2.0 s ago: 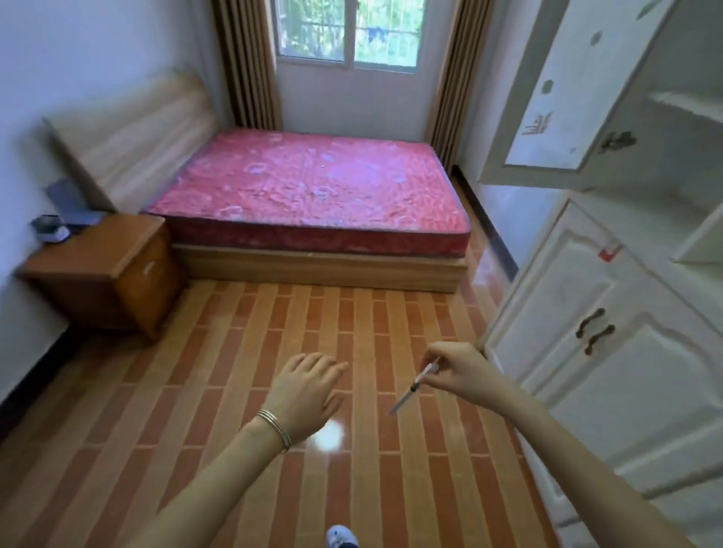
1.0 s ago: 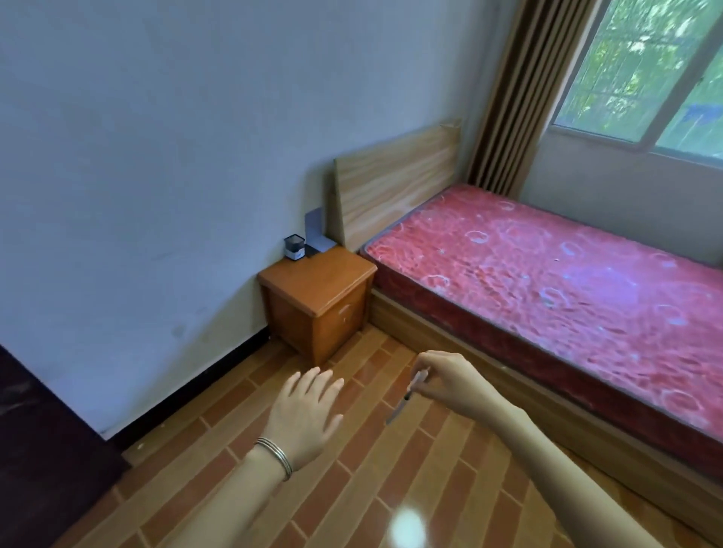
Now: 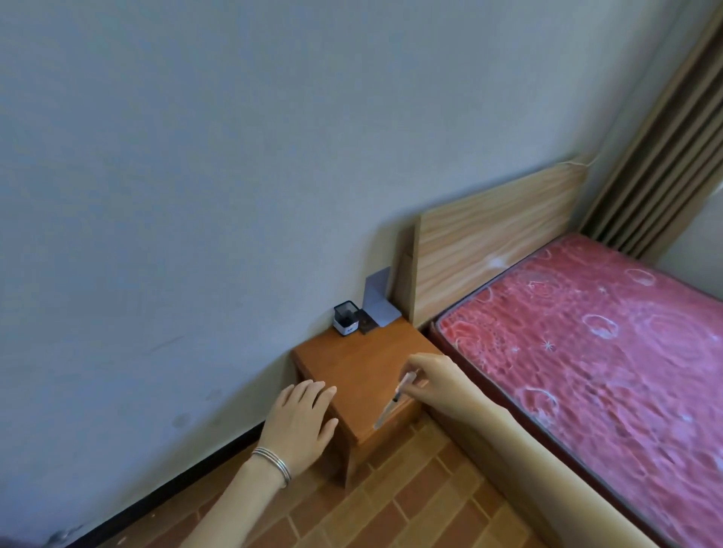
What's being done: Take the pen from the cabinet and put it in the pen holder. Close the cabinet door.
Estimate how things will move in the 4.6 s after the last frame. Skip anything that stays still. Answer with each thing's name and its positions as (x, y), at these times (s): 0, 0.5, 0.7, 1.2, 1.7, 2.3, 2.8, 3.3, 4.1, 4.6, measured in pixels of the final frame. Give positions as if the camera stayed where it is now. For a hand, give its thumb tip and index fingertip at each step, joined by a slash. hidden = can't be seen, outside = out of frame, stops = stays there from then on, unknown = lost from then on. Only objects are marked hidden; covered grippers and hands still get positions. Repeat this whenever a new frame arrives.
white pen: (394, 399) (360, 299) (363, 278) (354, 296) (352, 302) hidden hidden hidden hidden hidden
left hand: (333, 423)/(328, 407) (319, 316)/(317, 316) (331, 295)/(331, 290) (342, 318)/(340, 310) (344, 313)/(341, 305) (439, 237)/(444, 231) (652, 356)/(694, 350) unknown
right hand: (402, 382)/(403, 382) (368, 293)/(365, 294) (371, 274)/(368, 275) (363, 292)/(361, 294) (364, 299)/(364, 291) (468, 264)/(478, 240) (702, 452)/outside unknown

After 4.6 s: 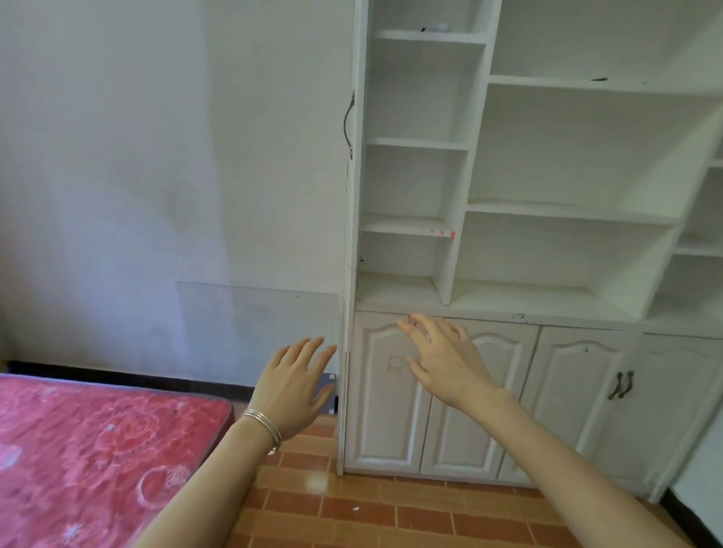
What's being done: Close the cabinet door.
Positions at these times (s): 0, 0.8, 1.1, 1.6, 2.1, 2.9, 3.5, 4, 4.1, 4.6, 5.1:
white glass cabinet door with a torn yellow sticker: (357, 153) (357, 153) (354, 169) (362, 180) (390, 184) (414, 174) (412, 180) stops
left hand: (333, 383)/(329, 354) (337, 279)/(341, 247) (340, 268)/(349, 234) (357, 264)/(374, 238) (411, 266)/(424, 237) (450, 250)/(461, 224) (446, 253)/(458, 222) (437, 244)/(456, 219) (437, 241)/(455, 219) (467, 258)/(475, 240) (558, 303)/(571, 290)
right hand: (411, 361)/(404, 326) (379, 283)/(376, 262) (378, 269)/(377, 249) (397, 286)/(398, 265) (448, 282)/(450, 263) (480, 264)/(482, 255) (478, 251)/(480, 237) (473, 252)/(473, 238) (471, 251)/(471, 237) (493, 266)/(496, 253) (602, 311)/(613, 296)

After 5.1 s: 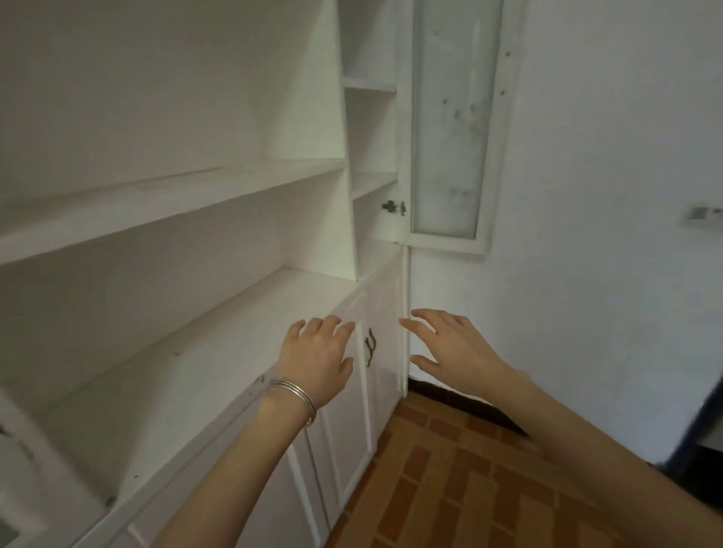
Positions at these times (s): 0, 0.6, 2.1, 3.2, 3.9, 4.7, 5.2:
white glass cabinet door with a cluster of cartoon stickers: (454, 119) (454, 119) (454, 119) (457, 123) (439, 121) (387, 125) (379, 126)
left hand: (341, 377)/(342, 338) (532, 307)/(526, 282) (480, 200)/(480, 185) (460, 210)/(458, 195) (425, 223)/(424, 205) (368, 232)/(364, 213) (366, 230)/(361, 213)
right hand: (410, 354)/(402, 316) (581, 312)/(566, 283) (509, 179)/(505, 161) (496, 181)/(497, 159) (467, 191)/(463, 167) (392, 196)/(382, 172) (382, 201)/(371, 170)

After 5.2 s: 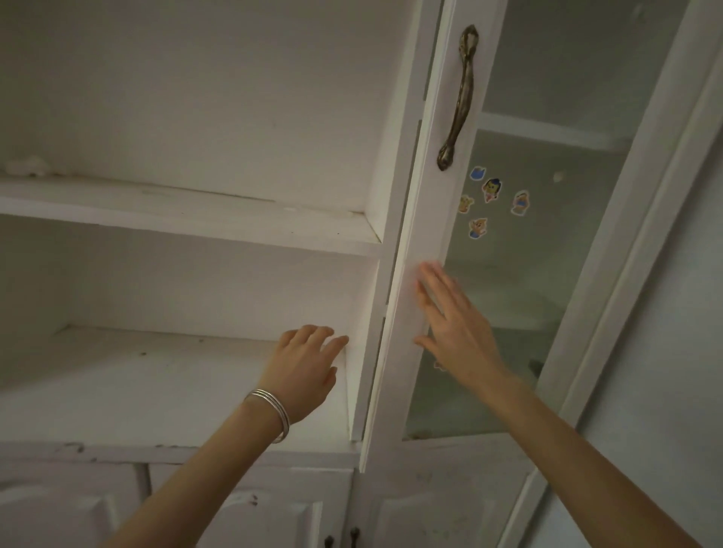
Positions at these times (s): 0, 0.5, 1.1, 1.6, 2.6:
left hand: (325, 381)/(338, 346) (351, 354)/(352, 321) (345, 365)/(346, 334) (323, 294)/(331, 247) (328, 283)/(337, 236)
right hand: (419, 352)/(422, 285) (402, 352)/(417, 281) (399, 341)/(414, 273) (401, 337)/(414, 275) (396, 331)/(405, 298)

